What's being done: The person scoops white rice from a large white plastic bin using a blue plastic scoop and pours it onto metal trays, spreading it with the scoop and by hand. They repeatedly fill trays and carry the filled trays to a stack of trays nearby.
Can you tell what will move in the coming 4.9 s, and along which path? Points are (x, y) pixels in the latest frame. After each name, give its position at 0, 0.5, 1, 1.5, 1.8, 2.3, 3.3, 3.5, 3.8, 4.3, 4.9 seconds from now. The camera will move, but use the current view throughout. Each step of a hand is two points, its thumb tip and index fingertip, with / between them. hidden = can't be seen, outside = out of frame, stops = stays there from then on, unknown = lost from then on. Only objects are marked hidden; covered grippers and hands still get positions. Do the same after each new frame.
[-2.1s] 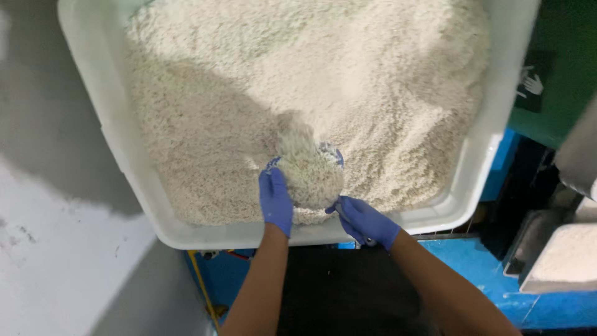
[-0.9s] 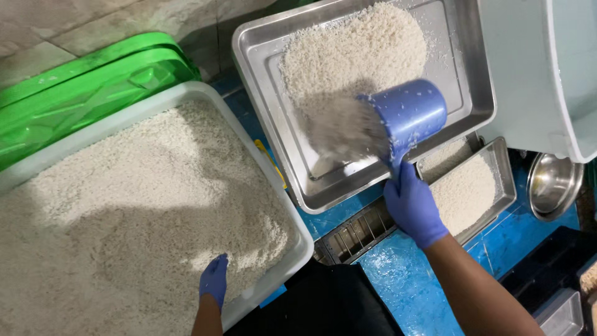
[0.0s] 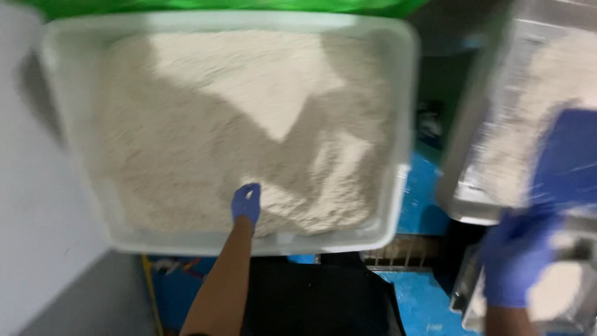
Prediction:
blue plastic scoop: (569, 159) (288, 136) (268, 164) (316, 198) outside outside (319, 157) stops
rectangular metal tray: (532, 117) (532, 117) (532, 117) (532, 117) (532, 117) (532, 117) (532, 117) (532, 117) (532, 117) (531, 131) (514, 130)
left hand: (258, 181)/(252, 180) (213, 142)/(196, 130) (208, 153)/(226, 152) (253, 173)/(248, 156) (285, 186)/(281, 182) (307, 191)/(302, 186) (222, 166)/(227, 158) (224, 170)/(216, 166) (323, 146)/(322, 135) (403, 128)/(388, 129) (402, 111)/(372, 113)
right hand: (507, 213)/(537, 209) (264, 156)/(276, 146) (279, 202)/(278, 203) (329, 249)/(318, 243) (559, 305)/(548, 275) outside (343, 253)/(345, 242) (415, 283)/(415, 273) outside outside outside

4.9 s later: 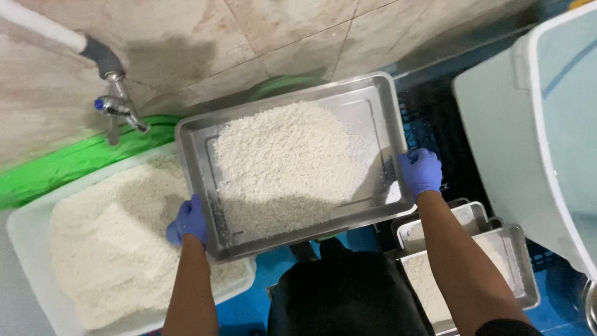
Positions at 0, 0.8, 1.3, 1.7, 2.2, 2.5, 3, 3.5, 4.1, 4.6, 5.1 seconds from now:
rectangular metal tray: (297, 165) (320, 231) (364, 275) (395, 319) (449, 278) (451, 273) (437, 266) (437, 266) (458, 269) (465, 268) (461, 272)
rectangular metal tray: (471, 280) (471, 280) (471, 280) (471, 280) (471, 280) (471, 280) (401, 303) (396, 303) (402, 297) (403, 305) (403, 305)
left hand: (195, 190)/(189, 195) (197, 229)/(203, 225) (285, 225)/(281, 222) (358, 247)/(347, 248) (436, 223)/(422, 219) (422, 234)/(416, 217) (381, 271)/(376, 270) (383, 275)/(376, 270) (406, 269)/(402, 262) (407, 269)/(404, 265) (409, 269)/(407, 266)
right hand: (401, 156)/(412, 157) (462, 253)/(452, 262) outside outside outside outside (520, 301)/(515, 305) (538, 311)/(558, 318) outside outside outside

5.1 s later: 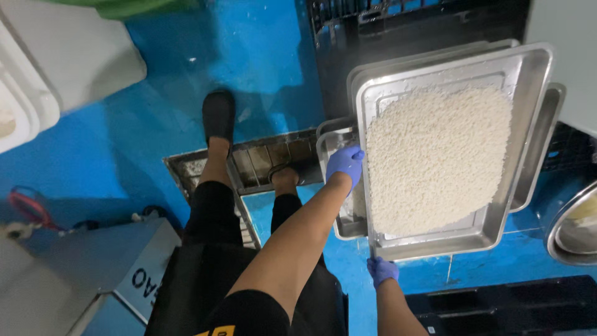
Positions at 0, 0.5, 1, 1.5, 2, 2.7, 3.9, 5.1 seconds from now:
rectangular metal tray: (443, 159) (440, 156) (333, 140) stops
rectangular metal tray: (343, 196) (344, 188) (340, 181) hidden hidden hidden hidden hidden
left hand: (365, 148)/(364, 144) (366, 150)/(363, 144) (263, 179)/(262, 158) (44, 166)/(65, 152) outside outside outside outside
right hand: (372, 242)/(370, 243) (375, 242)/(375, 243) (309, 213)/(316, 202) outside outside outside unknown

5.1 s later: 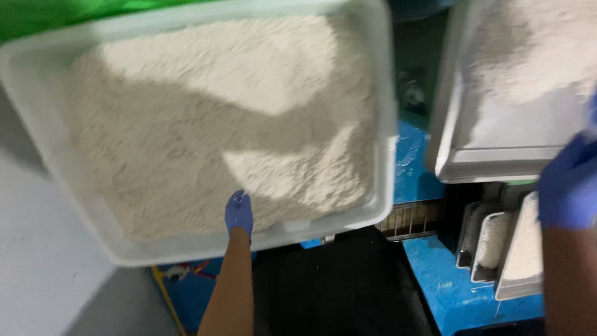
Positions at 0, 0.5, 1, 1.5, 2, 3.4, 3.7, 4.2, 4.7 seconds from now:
blue plastic scoop: hidden (340, 184) (260, 202) (240, 215) (280, 221) outside (368, 134) (249, 166) (255, 170)
left hand: (247, 191)/(240, 189) (234, 210)/(211, 211) (229, 197)/(233, 200) (231, 189)/(236, 183) (226, 172)/(228, 167) (280, 172)/(274, 162) (255, 173)/(241, 162) (211, 169)/(214, 169) (218, 162)/(235, 162)

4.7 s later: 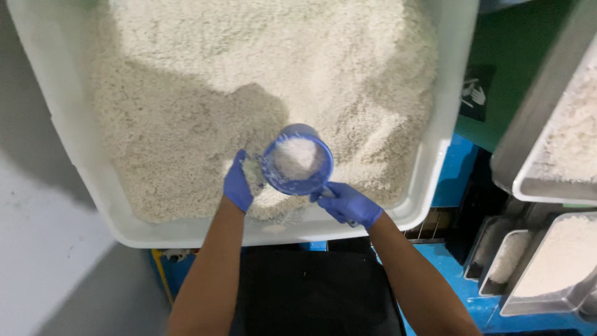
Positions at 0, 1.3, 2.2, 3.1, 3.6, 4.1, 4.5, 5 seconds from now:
blue plastic scoop: (297, 161) outside (359, 154) (333, 147) (319, 143) stops
rectangular metal tray: (564, 131) (564, 131) (564, 131) outside outside (576, 156) (532, 238) (501, 306)
left hand: (244, 146)/(263, 148) (322, 148)/(313, 131) (296, 170)/(289, 167) (433, 113)/(418, 104) (426, 112)/(405, 112) (414, 151)/(400, 147) (389, 211)/(376, 207) (406, 282)/(395, 281)
right hand: (322, 204)/(316, 202) outside (376, 206)/(380, 188) outside outside outside outside/(591, 326) outside

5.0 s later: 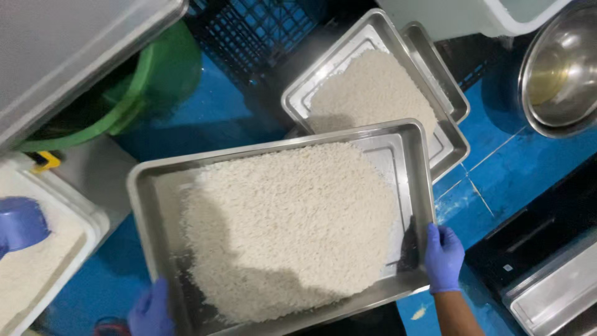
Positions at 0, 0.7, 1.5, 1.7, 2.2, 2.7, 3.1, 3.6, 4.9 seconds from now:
blue plastic scoop: (21, 224) (21, 224) (21, 224) (21, 224) (21, 224) (21, 224) (21, 224) (10, 213) outside
rectangular metal tray: (285, 233) (380, 129) stops
left hand: (162, 283)/(166, 286) (314, 207)/(317, 209) (322, 206)/(324, 207) (323, 204)/(324, 206) (299, 206)/(302, 201) (158, 244)/(176, 229) (124, 255)/(138, 245) (44, 285)/(54, 275) outside
right hand: (431, 222)/(430, 225) (476, 83)/(476, 81) (470, 83)/(465, 78) (468, 84)/(464, 82) (326, 193)/(319, 178) (210, 217)/(213, 197) (125, 233)/(134, 229) (5, 253)/(22, 240) outside/(4, 284)

